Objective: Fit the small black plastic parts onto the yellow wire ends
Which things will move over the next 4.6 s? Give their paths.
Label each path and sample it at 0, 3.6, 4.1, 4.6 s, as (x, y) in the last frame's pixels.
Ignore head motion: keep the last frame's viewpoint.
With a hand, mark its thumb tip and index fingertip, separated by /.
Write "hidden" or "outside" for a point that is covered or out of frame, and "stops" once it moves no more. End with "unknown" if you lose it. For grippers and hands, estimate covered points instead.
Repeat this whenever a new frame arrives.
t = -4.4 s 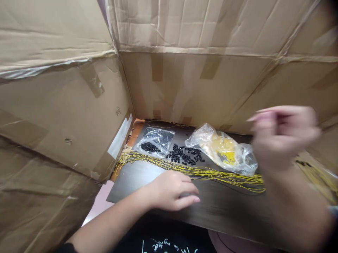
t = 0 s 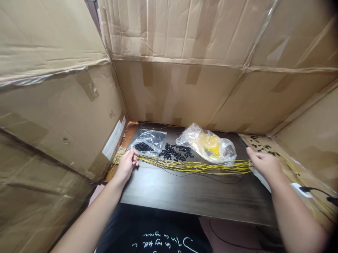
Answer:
thin yellow wire: (198, 173) (220, 160) (228, 150) (214, 166)
left hand: (135, 147)/(136, 154) (133, 147)/(134, 154) (131, 147)/(134, 151) (141, 142)/(147, 146)

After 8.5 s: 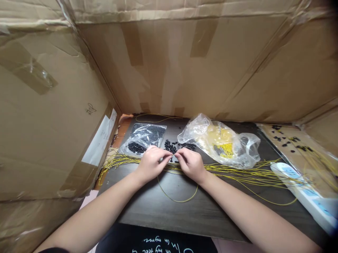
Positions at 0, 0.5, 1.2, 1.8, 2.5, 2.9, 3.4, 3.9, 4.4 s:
thin yellow wire: (180, 202) (181, 200) (180, 201) (181, 202) (180, 207) (179, 208) stops
left hand: (172, 156)/(172, 156) (165, 151)/(165, 153) (166, 152)/(166, 154) (167, 153)/(167, 154) (170, 156)/(171, 156) stops

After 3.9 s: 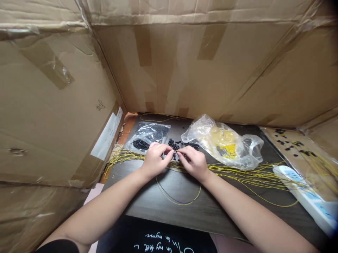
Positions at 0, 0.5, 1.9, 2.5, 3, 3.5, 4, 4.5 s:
right hand: (179, 154)/(177, 153) (178, 155)/(176, 153) (177, 155)/(176, 155) (175, 155)/(175, 157) (205, 151)/(201, 150) (199, 155)/(200, 157) (184, 153)/(179, 153) (179, 156)/(177, 157)

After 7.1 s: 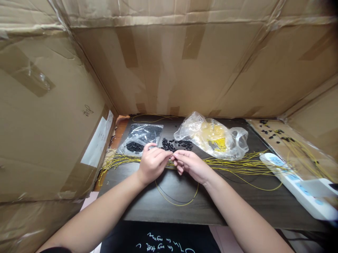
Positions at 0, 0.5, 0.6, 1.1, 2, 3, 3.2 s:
right hand: (173, 154)/(172, 160) (172, 156)/(174, 159) (172, 156)/(175, 160) (172, 156)/(171, 155) (175, 158)/(171, 152) (172, 163)/(172, 159) (172, 162)/(173, 159)

